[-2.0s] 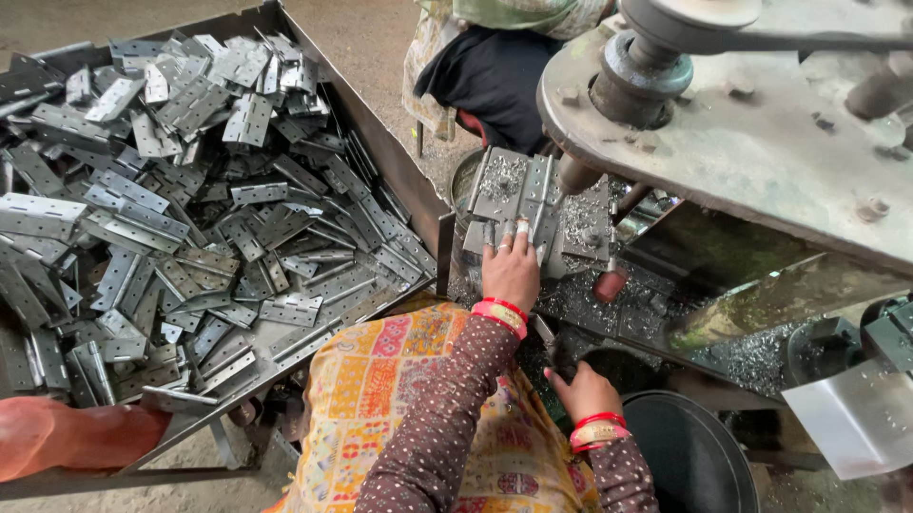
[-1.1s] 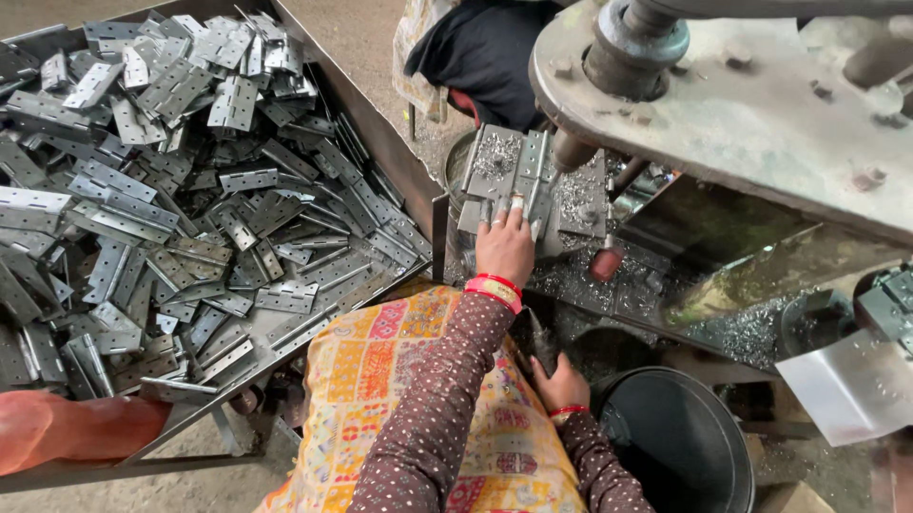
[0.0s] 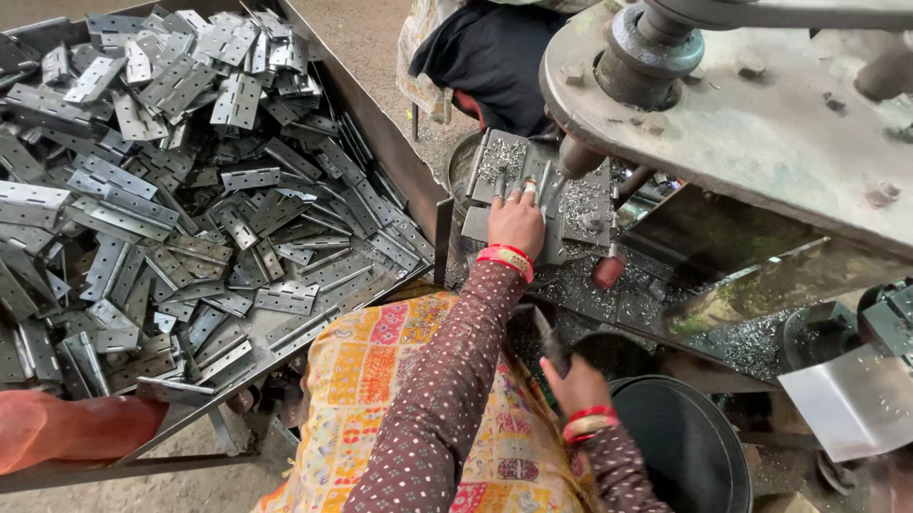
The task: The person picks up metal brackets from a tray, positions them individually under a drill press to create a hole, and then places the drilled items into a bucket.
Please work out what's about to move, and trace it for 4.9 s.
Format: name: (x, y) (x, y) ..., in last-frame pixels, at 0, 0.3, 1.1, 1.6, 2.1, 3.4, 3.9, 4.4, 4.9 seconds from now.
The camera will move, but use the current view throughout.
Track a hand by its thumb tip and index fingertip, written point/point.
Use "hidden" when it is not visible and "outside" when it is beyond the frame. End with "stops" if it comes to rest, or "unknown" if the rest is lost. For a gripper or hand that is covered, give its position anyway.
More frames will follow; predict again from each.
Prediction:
perforated steel hinge: (541, 188) (539, 180) (543, 176) (568, 264) (536, 238) (541, 201) (545, 188) (539, 177) (544, 177)
left hand: (536, 214)/(533, 214) (533, 220)/(529, 221) (536, 216)/(533, 218) (550, 277)/(550, 263) (532, 265)/(525, 238) (539, 229)/(533, 222) (535, 217)/(534, 214) (529, 223)/(528, 223) (523, 254)/(521, 244)

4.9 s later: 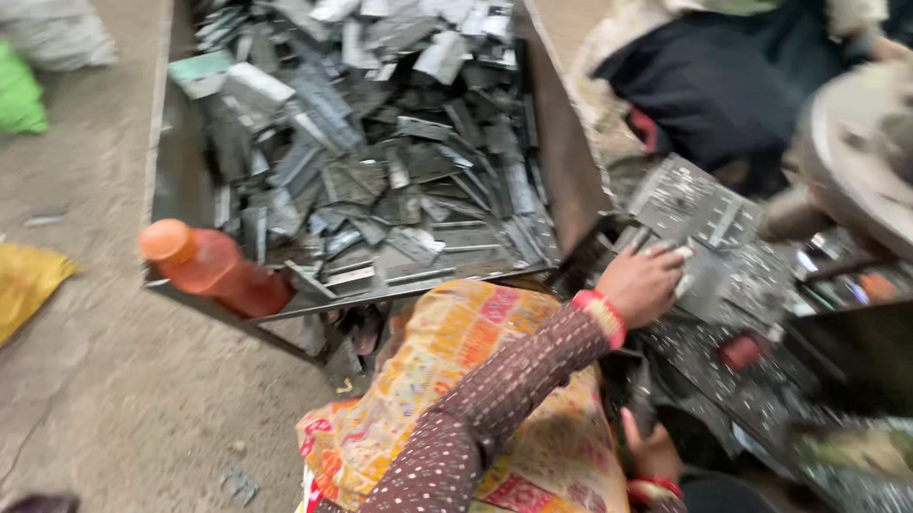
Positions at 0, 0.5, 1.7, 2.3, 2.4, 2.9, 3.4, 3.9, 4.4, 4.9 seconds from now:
perforated steel hinge: (720, 225) (720, 225) (720, 225) (729, 211) (731, 205) (731, 205) (737, 198) (737, 198) (744, 187) hidden
perforated steel hinge: hidden (429, 156) (686, 281) (697, 258) (699, 254) (700, 250) (705, 245) (707, 245) (712, 232) (717, 231)
drill press lever with dark grip: (642, 406) (686, 421) (656, 404) (628, 407) (630, 404) (656, 402) (643, 409) (631, 408) (647, 405) (655, 402)
left hand: (665, 291)/(666, 281) (446, 179)/(441, 161) (666, 325)/(668, 297) (679, 289)/(678, 277) (677, 287)/(675, 279) (681, 282)/(681, 275) (687, 271)/(687, 264) (686, 279)/(682, 273) (689, 261)/(684, 261) (689, 269)/(683, 267)
right hand: (622, 406)/(647, 428) (654, 400)/(671, 426) (640, 407)/(662, 421) (616, 413)/(634, 432) (614, 415)/(633, 430) (638, 407)/(660, 421) (630, 411)/(653, 425) (619, 408)/(639, 425) (630, 409)/(652, 427) (639, 408)/(660, 420)

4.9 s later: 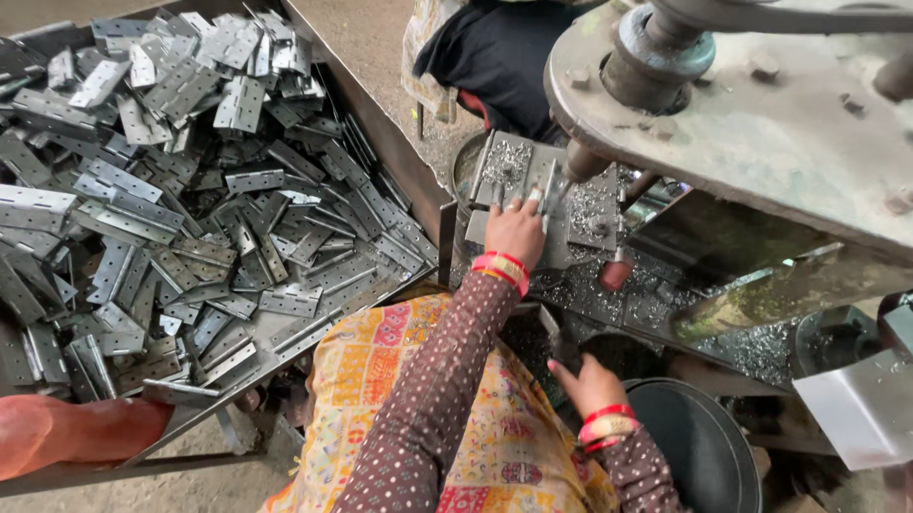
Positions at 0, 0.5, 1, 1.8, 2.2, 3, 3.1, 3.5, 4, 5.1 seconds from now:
perforated steel hinge: (546, 187) (552, 172) (559, 272) (544, 226) (541, 208) (539, 215) (538, 212) (540, 202) (549, 191) (547, 179)
drill press lever with dark grip: (565, 351) (560, 354) (566, 348) (568, 350) (558, 353) (549, 361) (553, 357) (547, 358) (561, 358) (566, 357)
left hand: (537, 228)/(534, 228) (539, 210)/(538, 211) (551, 285)/(552, 270) (541, 260)/(533, 244) (536, 246)/(530, 242) (533, 246)/(528, 241) (532, 243)/(528, 236) (534, 233)/(531, 230) (538, 230)/(536, 228) (480, 276)/(474, 261)
right hand: (552, 363)/(575, 365) (546, 363)/(567, 369) (553, 359)/(577, 365) (551, 360)/(576, 364) (543, 363)/(569, 366) (538, 368)/(558, 375) (542, 365)/(565, 373) (538, 372)/(560, 381) (548, 368)/(572, 375) (553, 367)/(575, 373)

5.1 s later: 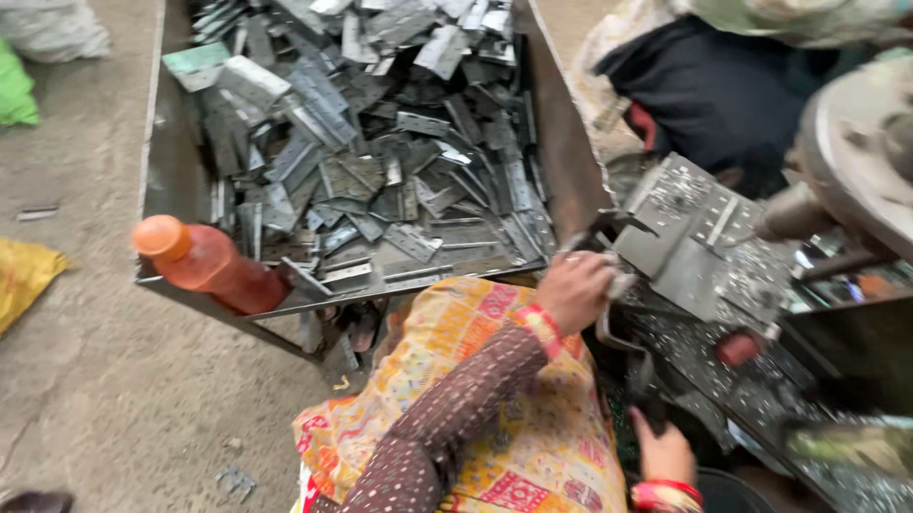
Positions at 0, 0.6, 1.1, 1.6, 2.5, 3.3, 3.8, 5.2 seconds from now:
perforated steel hinge: (720, 224) (720, 224) (720, 224) (720, 224) (720, 224) (720, 224) (745, 201) hidden
perforated steel hinge: hidden (451, 220) (446, 236) (447, 235) (693, 265) (702, 258) (710, 249) (725, 221)
drill press lever with dark grip: (651, 406) (686, 413) (684, 413) (675, 412) (664, 399) (627, 409) (645, 411) (632, 408)
left hand: (612, 290)/(613, 273) (447, 215)/(447, 205) (431, 242)/(432, 223) (442, 241)/(437, 229) (682, 294)/(667, 260) (683, 284)/(679, 276) (691, 277)/(688, 272) (697, 258)/(695, 256)
right hand: (634, 409)/(651, 425) (666, 419)/(683, 432) (663, 416)/(676, 443) (656, 413)/(671, 440) (647, 404)/(663, 419) (614, 414)/(631, 432) (630, 413)/(652, 428) (618, 411)/(636, 429)

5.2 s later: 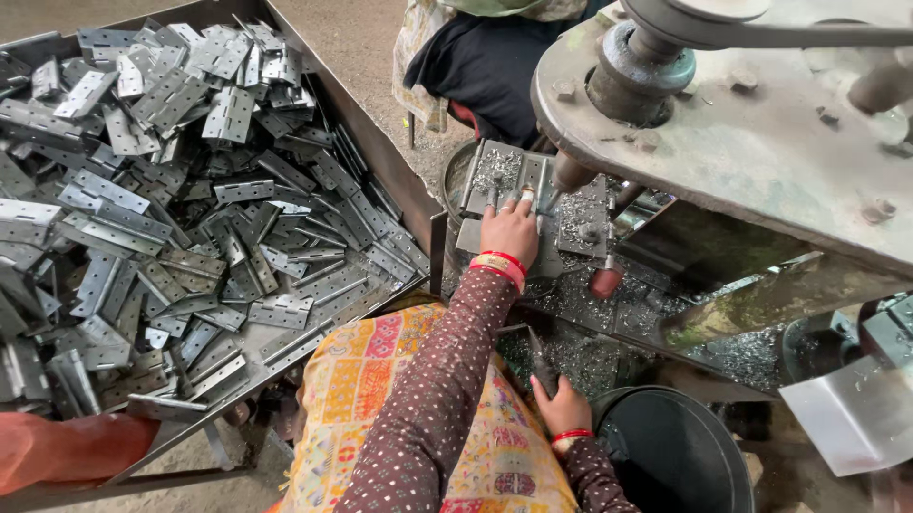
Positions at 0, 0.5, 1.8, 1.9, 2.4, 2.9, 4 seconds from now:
perforated steel hinge: (538, 185) (538, 244) (527, 222) (530, 222) (530, 223) (531, 221) (536, 204)
drill press lever with dark grip: (544, 370) (562, 359) (551, 366) (551, 365) (550, 365) (556, 360) (545, 373)
left hand: (530, 225)/(529, 222) (535, 292)/(536, 278) (532, 253)/(522, 236) stops
right hand: (533, 379)/(555, 387) (546, 367)/(571, 368) (538, 377)/(565, 380) (553, 385)/(537, 364) (537, 376)/(561, 383) (544, 373)/(573, 380) (533, 380)/(552, 386)

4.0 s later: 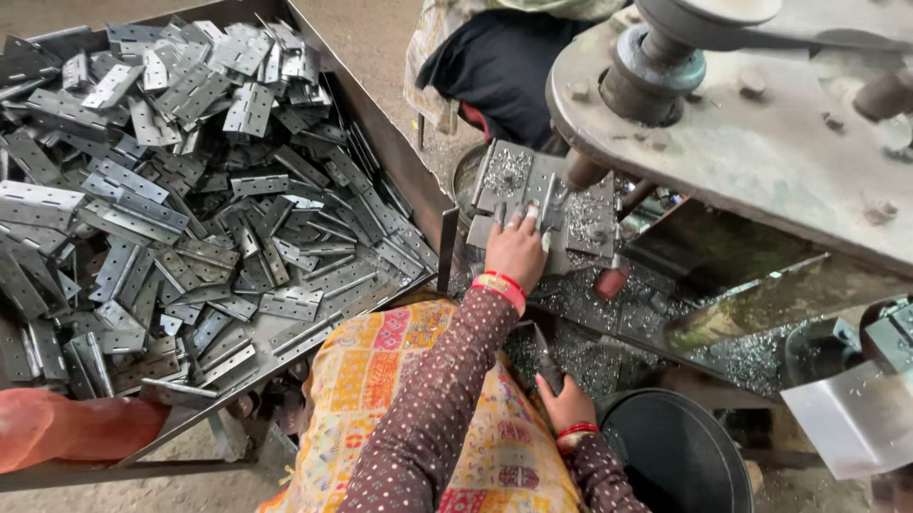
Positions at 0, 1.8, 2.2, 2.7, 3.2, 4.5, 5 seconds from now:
perforated steel hinge: (546, 201) (548, 189) (548, 189) (548, 189) (548, 189) (552, 181) (550, 177)
perforated steel hinge: hidden hidden (296, 299) (296, 300) (334, 279) (543, 230) (541, 227)
drill press lever with dark grip: (549, 369) (599, 359) (588, 350) (584, 353) (571, 356) (567, 358) (563, 358)
left hand: (540, 246)/(534, 239) (306, 264)/(296, 255) (318, 307)/(303, 296) (295, 318)/(283, 301) (336, 291)/(315, 277) (541, 261)/(535, 257) (536, 258)/(532, 257)
right hand: (537, 376)/(555, 383) (568, 348)/(593, 360) (573, 362)/(598, 375) (568, 364)/(607, 365) (557, 365)/(582, 368) (552, 366)/(580, 374) (551, 369)/(576, 377)

